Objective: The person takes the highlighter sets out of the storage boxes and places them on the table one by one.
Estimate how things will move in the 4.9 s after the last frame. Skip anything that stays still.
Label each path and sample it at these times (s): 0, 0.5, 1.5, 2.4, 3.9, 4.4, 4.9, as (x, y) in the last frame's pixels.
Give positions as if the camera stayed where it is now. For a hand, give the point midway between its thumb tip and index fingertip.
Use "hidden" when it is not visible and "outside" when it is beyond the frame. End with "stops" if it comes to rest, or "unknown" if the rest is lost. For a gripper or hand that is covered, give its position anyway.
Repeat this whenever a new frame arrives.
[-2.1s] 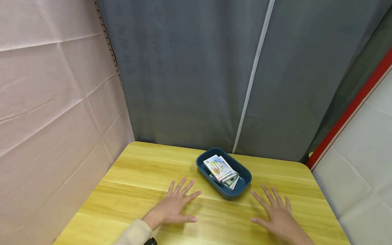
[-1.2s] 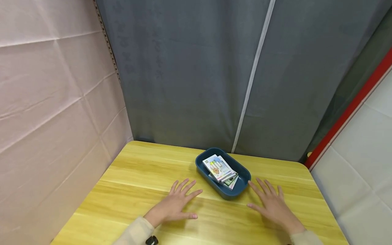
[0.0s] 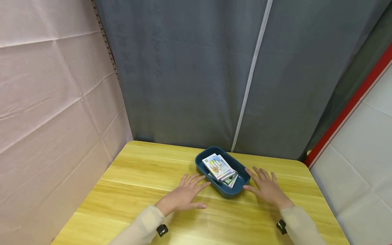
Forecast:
left hand: (208, 196) (212, 193) (213, 190) (215, 186) (219, 173) (219, 169) (220, 169)

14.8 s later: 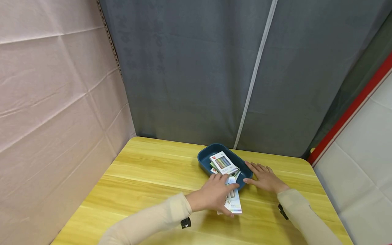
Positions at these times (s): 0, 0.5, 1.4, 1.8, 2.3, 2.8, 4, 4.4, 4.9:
white highlighter set box with cartoon bear: (228, 197) (232, 201) (237, 210) (239, 216) (240, 220) (241, 223) (243, 226) stops
left hand: (237, 203) (241, 208) (246, 220) (248, 226) (249, 230) (251, 233) (252, 237) stops

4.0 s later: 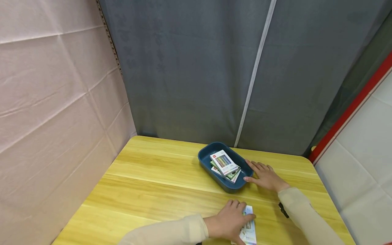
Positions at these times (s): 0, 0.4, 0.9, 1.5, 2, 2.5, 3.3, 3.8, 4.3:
left hand: (253, 236) (253, 236) (253, 238) (253, 238) (253, 238) (253, 238) (253, 238) (255, 234) (255, 228)

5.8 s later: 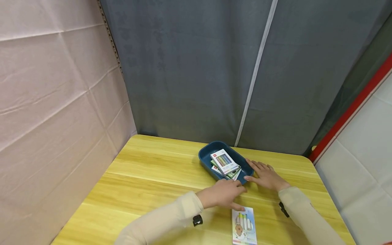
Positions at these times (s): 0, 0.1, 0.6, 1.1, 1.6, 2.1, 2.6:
left hand: (246, 202) (246, 198) (239, 186) (235, 177) (233, 171) (232, 166) unknown

